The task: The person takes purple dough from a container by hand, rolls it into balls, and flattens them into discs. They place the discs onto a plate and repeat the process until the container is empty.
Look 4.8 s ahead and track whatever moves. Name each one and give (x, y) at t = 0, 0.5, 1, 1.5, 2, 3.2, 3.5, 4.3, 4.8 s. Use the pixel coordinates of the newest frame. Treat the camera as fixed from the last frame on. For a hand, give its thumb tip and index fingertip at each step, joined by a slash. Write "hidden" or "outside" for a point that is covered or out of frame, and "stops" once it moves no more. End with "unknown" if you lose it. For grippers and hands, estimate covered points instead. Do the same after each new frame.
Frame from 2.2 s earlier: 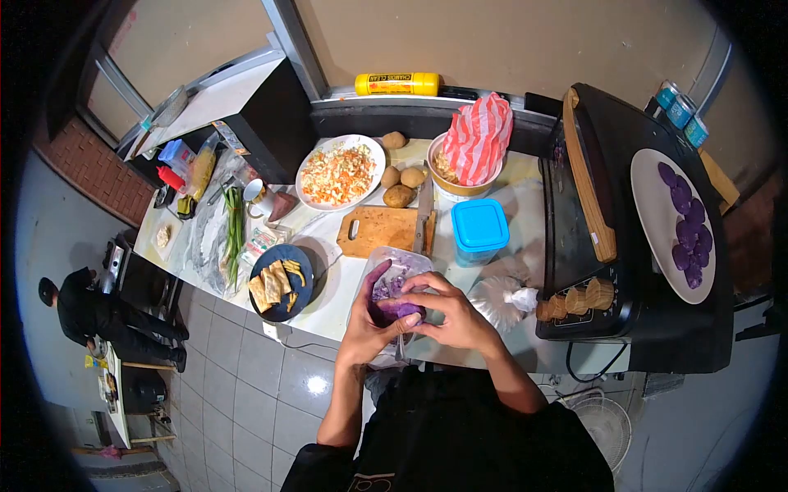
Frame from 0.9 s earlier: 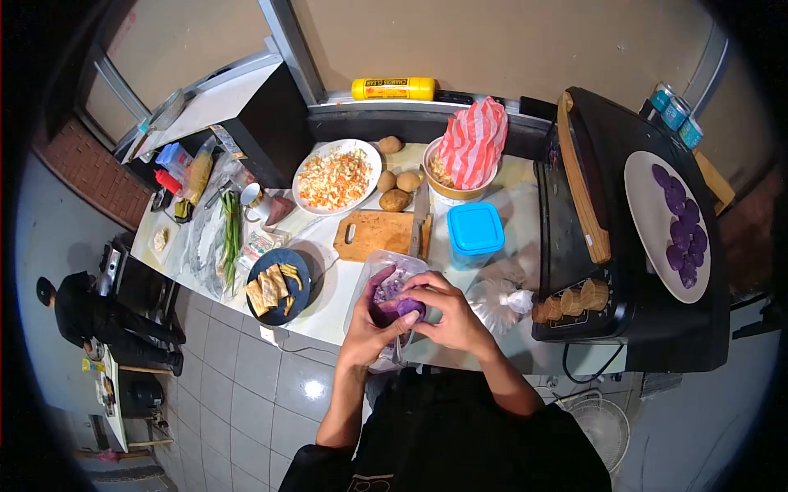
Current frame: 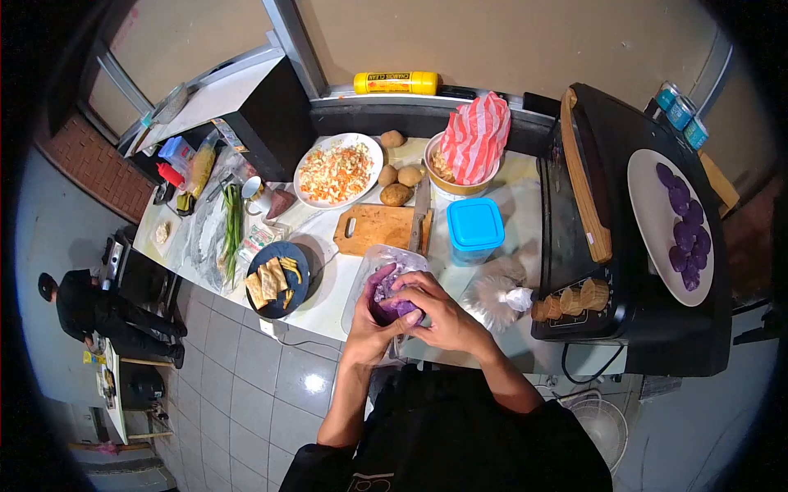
purple dough disc: (399, 310) (405, 309) (407, 314) (409, 313) (450, 322) (677, 210) (675, 230) (672, 230) (672, 207)
left hand: (418, 317)/(395, 268) (423, 320)/(395, 265) (420, 325)/(393, 266) (427, 319)/(401, 264) (464, 327)/(462, 262) (676, 229)/(682, 210) (673, 254)/(682, 225) (669, 241)/(678, 227) (671, 223)/(677, 204)
right hand: (404, 328)/(393, 299) (413, 332)/(393, 300) (415, 330)/(396, 300) (418, 333)/(403, 299) (447, 345)/(451, 306) (630, 340)/(672, 311) (644, 333)/(675, 309) (684, 302)/(706, 287) (688, 299)/(706, 284)

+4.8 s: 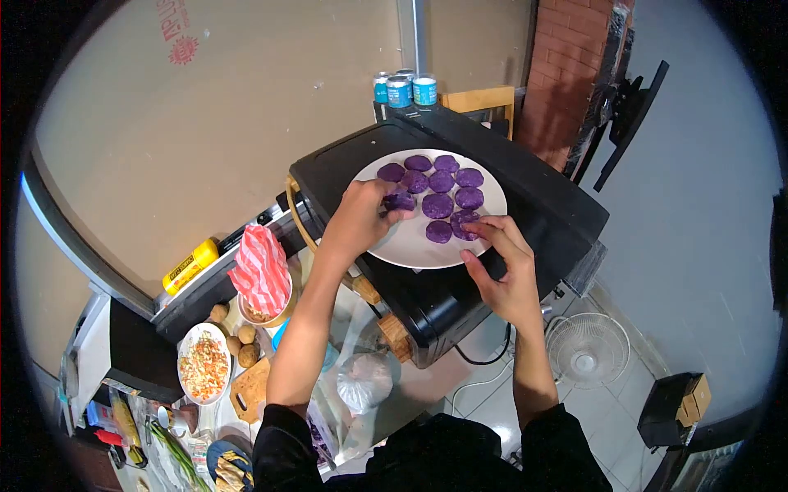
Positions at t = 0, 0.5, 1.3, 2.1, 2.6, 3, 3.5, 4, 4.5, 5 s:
metal spoon: hidden hidden (312, 448) (297, 447) (302, 450) (305, 452) (310, 455) (314, 458) (330, 461) (322, 454)
clear plastic dough container: (320, 437) (320, 437) (320, 437) (293, 435) (291, 434) (292, 432) (284, 436) stops
lump of purple dough: hidden hidden hidden hidden hidden hidden hidden hidden (294, 448) (276, 442)
left hand: (407, 213)/(402, 193) (402, 207)/(394, 189) (277, 457)/(275, 448) (283, 462)/(276, 451) (283, 457)/(274, 443) (289, 458)/(272, 441) (284, 458)/(270, 441) (298, 452)/(278, 431) (301, 448)/(293, 433) (263, 430)/(276, 424)
right hand: (466, 256)/(469, 228) (454, 256)/(456, 232) (318, 454)/(322, 443) (316, 456)/(309, 444) (331, 474)/(328, 466) (326, 476)/(323, 467) (319, 464)/(319, 452) (333, 468)/(330, 460) (342, 467)/(337, 458) (331, 462)/(329, 452)

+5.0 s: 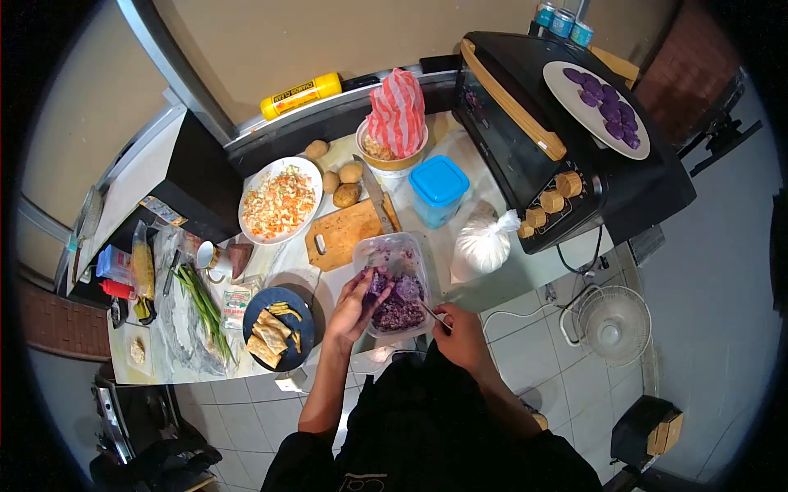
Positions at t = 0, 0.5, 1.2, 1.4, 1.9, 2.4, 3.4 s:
metal spoon: (428, 311) (429, 303) (396, 304) (399, 308) (432, 308) (433, 311) (407, 295)
lump of purple dough: (374, 289) (370, 280) (362, 271) (362, 271) (366, 264) (386, 278) (381, 281)
left hand: (365, 271)/(380, 268) (371, 264)/(382, 264) (353, 261)/(367, 257) (351, 261)/(364, 256) (372, 265)/(377, 257) (403, 277)/(394, 269) (372, 260)/(386, 273)
right hand: (434, 323)/(435, 310) (434, 319)/(436, 302) (402, 317)/(402, 306) (407, 317)/(408, 306) (447, 321)/(443, 311) (444, 323)/(438, 312) (414, 312)/(418, 301)

